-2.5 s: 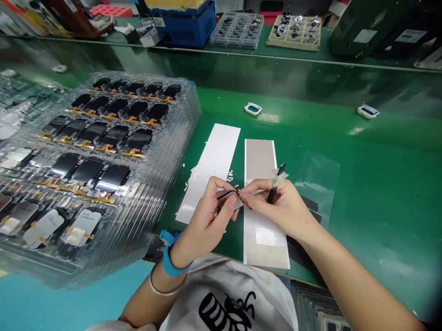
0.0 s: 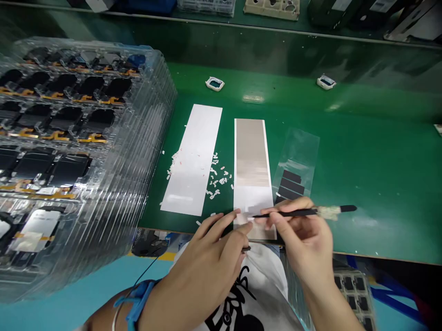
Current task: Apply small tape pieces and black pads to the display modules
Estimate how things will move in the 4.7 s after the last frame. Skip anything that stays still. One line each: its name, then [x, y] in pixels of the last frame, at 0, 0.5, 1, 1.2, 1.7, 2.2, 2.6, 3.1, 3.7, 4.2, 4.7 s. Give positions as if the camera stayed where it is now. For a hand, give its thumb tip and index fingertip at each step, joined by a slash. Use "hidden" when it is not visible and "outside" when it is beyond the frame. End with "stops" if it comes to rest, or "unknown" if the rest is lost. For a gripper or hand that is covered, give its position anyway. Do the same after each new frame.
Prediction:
black tweezers with taped grip: [304, 212] [324, 220] [320, 218] [322, 218] [320, 216] [319, 216] [321, 217] [310, 151] [330, 139] [368, 183] [364, 181]
display module with orange flex cable: [235, 237] [245, 202] [246, 201] [246, 200] [246, 200] [245, 200] [246, 201] [244, 206] [250, 206] [296, 221] [294, 222]
left hand: [237, 252]/[249, 250] [241, 194]/[245, 195] [243, 195]/[248, 195] [242, 193]/[248, 196] [245, 194]/[249, 195] [243, 193]/[248, 194] [244, 192]/[248, 196] [256, 201]/[245, 203] [253, 204]/[253, 206] [295, 224]/[302, 222] [288, 224]/[297, 220]
right hand: [273, 210]/[280, 212] [286, 208]/[300, 212] [281, 207]/[298, 210] [281, 206]/[298, 209] [282, 205]/[300, 208] [280, 205]/[296, 207] [282, 204]/[297, 208] [279, 165]/[270, 165] [309, 129]/[287, 160] [330, 180]/[338, 181] [329, 176]/[336, 178]

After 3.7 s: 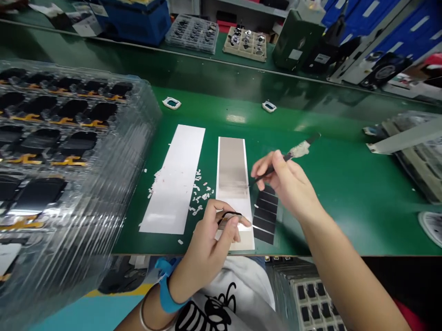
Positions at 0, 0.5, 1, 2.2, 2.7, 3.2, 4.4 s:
black tweezers with taped grip: [285, 160] [322, 192] [319, 190] [303, 224] [299, 223] [298, 222] [295, 224]
display module with orange flex cable: [229, 219] [272, 229] [272, 230] [234, 198] stops
left hand: [232, 217]/[232, 219] [270, 232]/[277, 230] [265, 234]/[273, 229] [237, 205]/[245, 175] [235, 204]/[241, 172] [238, 204]/[241, 171] [234, 203]/[241, 173]
right hand: [268, 153]/[257, 176] [295, 191]/[302, 191] [294, 188]/[300, 188] [258, 213]/[277, 211] [254, 211]/[274, 210] [256, 211]/[275, 210] [252, 213]/[271, 212]

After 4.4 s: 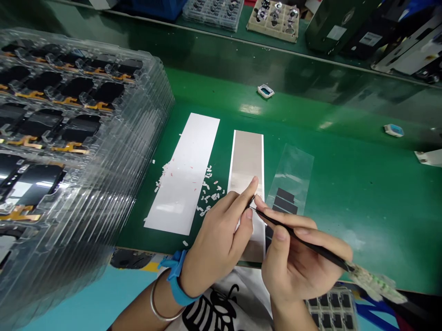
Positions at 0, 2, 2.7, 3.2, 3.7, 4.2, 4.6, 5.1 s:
black tweezers with taped grip: [335, 257] hidden hidden [228, 233] [228, 241] [220, 238] [234, 184] [244, 171]
display module with orange flex cable: hidden hidden [144, 249] [199, 199] [194, 199] [199, 200] [190, 190] [196, 198]

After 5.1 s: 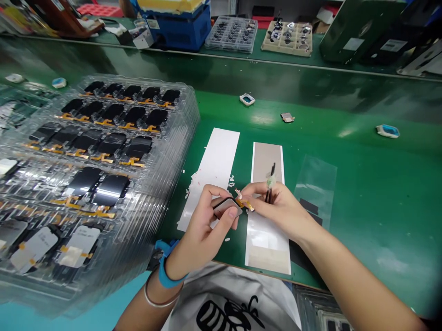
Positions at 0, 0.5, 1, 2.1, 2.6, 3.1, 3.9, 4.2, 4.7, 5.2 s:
black tweezers with taped grip: [270, 183] [270, 188] [266, 199] [361, 272] [397, 274] [365, 283] [369, 295] [364, 289] [391, 290] [346, 259]
display module with orange flex cable: [226, 206] [227, 206] [226, 207] [274, 271] [276, 250] [275, 274] [276, 282] [278, 278] [282, 271] [271, 238]
small beige tape piece: hidden hidden hidden hidden hidden hidden [287, 263] [289, 264] [314, 270] [275, 241]
left hand: [233, 206]/[229, 204] [235, 206]/[231, 204] [233, 203]/[230, 204] [268, 299]/[280, 305] [279, 253]/[286, 257] [273, 280]/[288, 269] [271, 286]/[280, 279] [284, 306]/[281, 299] [286, 278]/[292, 278] [269, 230]/[273, 228]
right hand: [238, 197]/[238, 203] [237, 202]/[238, 210] [237, 201]/[239, 212] [318, 260]/[317, 263] [359, 254]/[364, 260] [322, 270]/[322, 269] [317, 272]/[313, 276] [319, 270]/[321, 275] [359, 272]/[365, 277] [312, 242]/[324, 249]

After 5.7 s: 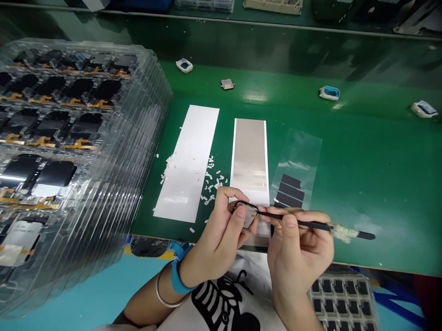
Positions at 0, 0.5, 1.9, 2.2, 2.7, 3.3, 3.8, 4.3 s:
black tweezers with taped grip: [315, 224] [319, 228] [369, 189] [378, 191] outside [388, 269] [377, 260] [375, 257]
display module with orange flex cable: [245, 214] [244, 214] [290, 214] [287, 211] [270, 214] [263, 206] stops
left hand: [243, 205]/[248, 207] [245, 206]/[244, 208] [285, 217]/[287, 219] [284, 214]/[288, 214] [277, 214]/[296, 199] [266, 207]/[283, 169] stops
right hand: [285, 212]/[295, 217] [290, 214]/[298, 220] [330, 182]/[338, 185] [342, 181]/[352, 184] [340, 241]/[404, 260] [300, 222]/[335, 234] [299, 219]/[330, 230] [297, 220]/[330, 229]

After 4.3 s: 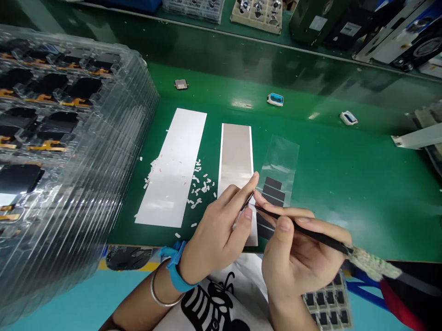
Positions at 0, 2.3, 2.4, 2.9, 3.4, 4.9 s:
black tweezers with taped grip: [336, 245] [240, 79] [234, 84] outside hidden hidden
display module with orange flex cable: [245, 204] hidden hidden hidden outside outside
display module with orange flex cable: hidden [15, 171] [28, 172] outside [136, 286] [177, 185]
silver-backed display module: [181, 85] [232, 95] [233, 95] outside hidden outside
left hand: [251, 207]/[264, 172] outside outside unknown
right hand: [277, 217]/[302, 224] [236, 88]/[240, 84] [233, 92]/[238, 89] outside/[2, 67] unknown

